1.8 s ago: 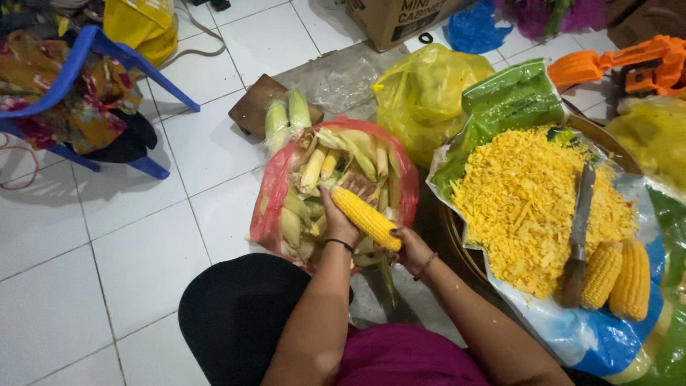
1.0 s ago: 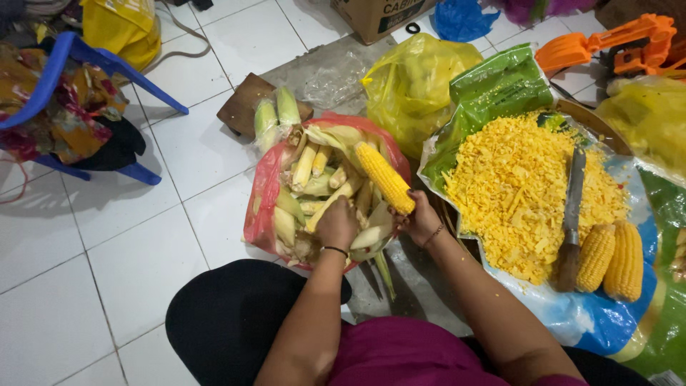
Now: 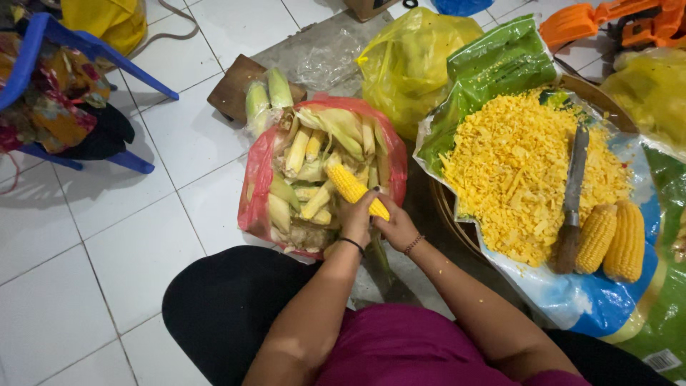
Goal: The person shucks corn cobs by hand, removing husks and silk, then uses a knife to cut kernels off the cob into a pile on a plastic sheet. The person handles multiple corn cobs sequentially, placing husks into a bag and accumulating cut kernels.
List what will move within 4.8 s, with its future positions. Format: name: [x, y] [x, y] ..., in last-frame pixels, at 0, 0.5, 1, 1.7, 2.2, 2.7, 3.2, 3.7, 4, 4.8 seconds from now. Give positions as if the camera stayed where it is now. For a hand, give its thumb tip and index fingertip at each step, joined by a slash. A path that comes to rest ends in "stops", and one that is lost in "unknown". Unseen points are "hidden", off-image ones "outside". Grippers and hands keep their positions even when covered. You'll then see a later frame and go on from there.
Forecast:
shucked yellow corn cob: [356, 191] [362, 185] [376, 183] [354, 202] [351, 180] [362, 155] [346, 186] [352, 171] [371, 177] [343, 178]
left hand: [373, 188]/[365, 186] [337, 177]/[340, 171] [338, 175]/[345, 183] [313, 159]/[328, 165] [311, 152]/[306, 135] [351, 123]/[363, 133] [343, 154]/[350, 155] [332, 129]/[351, 138] [352, 159]/[353, 163] [340, 146]/[338, 143]
right hand: [372, 217]/[373, 192] [375, 212]/[379, 187] [391, 204]/[386, 186] [380, 214]/[365, 205] [383, 201]/[372, 185] [355, 182]/[381, 133] [367, 157]/[357, 159] [351, 197]/[363, 172] [396, 191]/[360, 199] [348, 197]/[348, 171]

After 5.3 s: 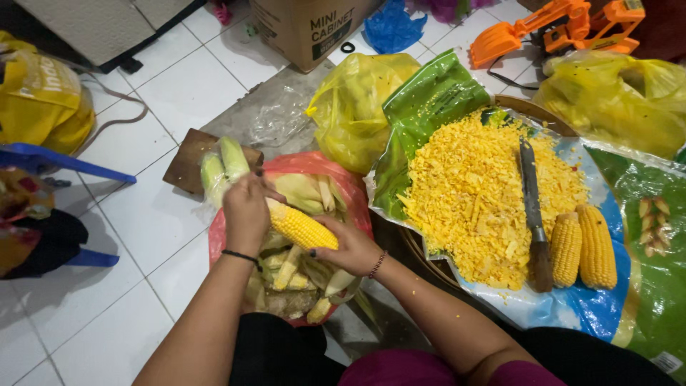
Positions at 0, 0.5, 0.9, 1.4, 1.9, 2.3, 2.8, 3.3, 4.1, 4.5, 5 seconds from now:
shucked yellow corn cob: [300, 226] [316, 204] [337, 241] [331, 245] [326, 248] [317, 236] [310, 229] [314, 233] [316, 232] [293, 221] [303, 223]
left hand: [256, 177]/[266, 180] [287, 182]/[305, 180] [321, 197]/[333, 196] [316, 194]/[338, 213] [306, 192]/[327, 207] [291, 184]/[314, 203] [266, 185]/[302, 193] [272, 189]/[303, 197] [275, 186]/[302, 192] [241, 183]/[280, 187] [253, 183]/[288, 186]
right hand: [314, 254]/[311, 220] [327, 231]/[333, 199] [331, 228]/[333, 190] [344, 213]/[342, 210] [336, 224]/[341, 228] [343, 217]/[333, 229] [334, 229]/[336, 228] [332, 238]/[332, 239] [333, 233]/[331, 232] [335, 248]/[327, 263] [328, 255]/[323, 231]

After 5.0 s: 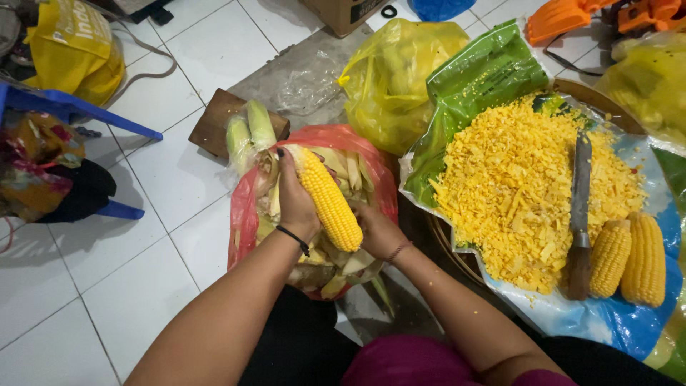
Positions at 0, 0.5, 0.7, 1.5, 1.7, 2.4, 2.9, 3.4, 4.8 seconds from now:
shucked yellow corn cob: [327, 199] [347, 202] [356, 199] [352, 199] [341, 206] [345, 196] [359, 196] [325, 187] [350, 181]
left hand: [279, 153]/[315, 159] [310, 151]/[321, 152] [310, 143]/[315, 151] [336, 148]/[333, 152] [293, 136]/[303, 137] [325, 156]/[340, 162] [307, 147]/[291, 126] [296, 147]/[314, 151] [327, 159]/[361, 166]
right hand: [348, 234]/[344, 209] [359, 234]/[343, 212] [376, 226]/[348, 220] [370, 219]/[345, 223] [350, 243]/[345, 212] [361, 216]/[355, 199] [398, 213]/[354, 223] [368, 232]/[368, 227] [378, 243]/[383, 220]

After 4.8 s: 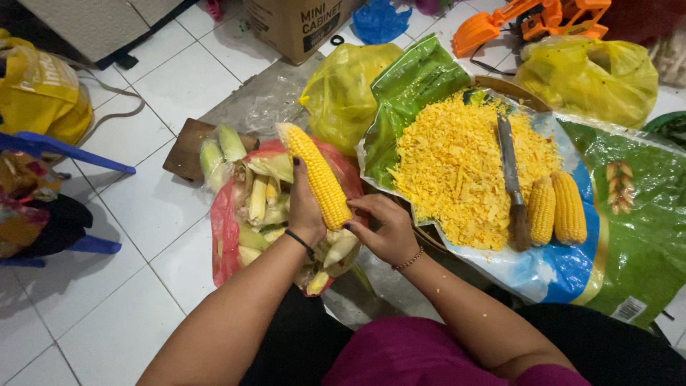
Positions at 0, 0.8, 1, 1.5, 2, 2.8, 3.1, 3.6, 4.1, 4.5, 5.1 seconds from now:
shucked yellow corn cob: [317, 176] [303, 173] [303, 174] [293, 171] [289, 169] [280, 166] [287, 167] [287, 163] [295, 163] stops
left hand: [295, 158]/[326, 162] [285, 165]/[309, 160] [286, 164]/[312, 165] [271, 161]/[297, 163] [266, 150]/[289, 158] [269, 151]/[273, 153] [271, 150]/[279, 155] [284, 154]/[283, 155] [294, 153]/[292, 155] [302, 159]/[295, 156] [283, 152]/[291, 151]
right hand: [349, 225]/[351, 204] [338, 228]/[330, 227] [337, 228]/[331, 229] [334, 222]/[333, 226] [334, 210]/[332, 214] [329, 203]/[327, 207] [332, 208]/[333, 209] [337, 207]/[332, 208] [342, 206]/[335, 211] [341, 207]/[342, 213] [347, 204]/[339, 207]

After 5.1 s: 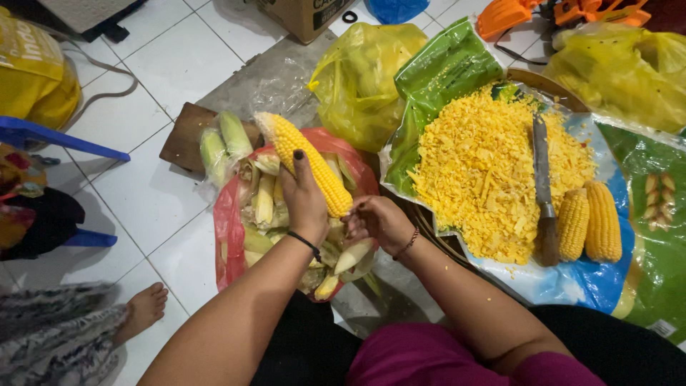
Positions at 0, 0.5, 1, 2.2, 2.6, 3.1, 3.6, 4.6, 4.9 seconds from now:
shucked yellow corn cob: [308, 164] [321, 163] [329, 153] [296, 151] [332, 186] [474, 140] [575, 174] [568, 179] [568, 179]
left hand: [296, 152]/[302, 149] [318, 158]/[318, 152] [312, 138]/[328, 140] [291, 141]/[290, 137] [310, 154]/[315, 153] [269, 164]/[227, 132] [310, 184]/[296, 145] [319, 197]/[300, 157] [263, 187]/[235, 147]
right hand: [360, 206]/[351, 209] [360, 216]/[361, 221] [369, 207]/[365, 213] [344, 233]/[348, 200] [352, 230]/[351, 198] [486, 196]/[501, 173] [561, 201]/[596, 190] [507, 218]/[488, 186] [416, 266]/[399, 244]

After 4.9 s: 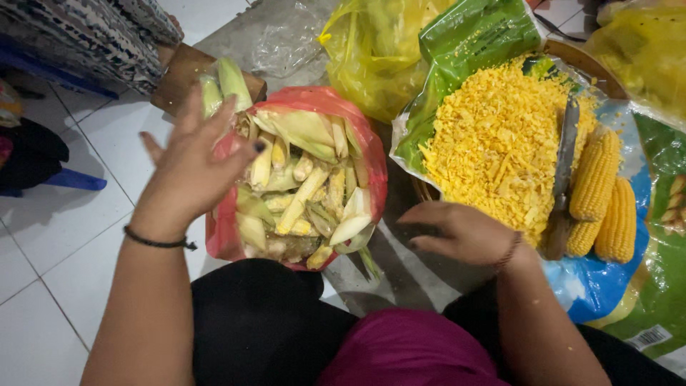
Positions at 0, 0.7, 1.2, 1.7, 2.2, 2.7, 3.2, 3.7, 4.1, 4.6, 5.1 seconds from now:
corn ear in green husk: [211, 98] [211, 98] [211, 98] [208, 103] [203, 98] [210, 97] [211, 99] [205, 100] [204, 110] [189, 113] [356, 181]
clear plastic corn wrapper: [223, 99] [226, 121] [228, 122] [228, 119] [221, 116] stops
left hand: [261, 147]/[232, 98] [216, 135]/[198, 123] [225, 135]/[216, 135] [227, 144]/[199, 126] [212, 132]/[184, 128] [229, 142]/[217, 141] [230, 133]/[209, 134] [215, 128]/[192, 132] [197, 122]/[189, 143] [156, 111]/[158, 131] [310, 189]/[327, 182]
right hand: [416, 247]/[401, 223] [376, 255]/[359, 232] [381, 257]/[364, 234] [383, 263]/[366, 239] [383, 261]/[368, 237] [383, 263]/[368, 239] [384, 259]/[370, 236] [384, 261]/[370, 237] [382, 259]/[369, 235] [377, 244]/[365, 221] [399, 144]/[357, 138]

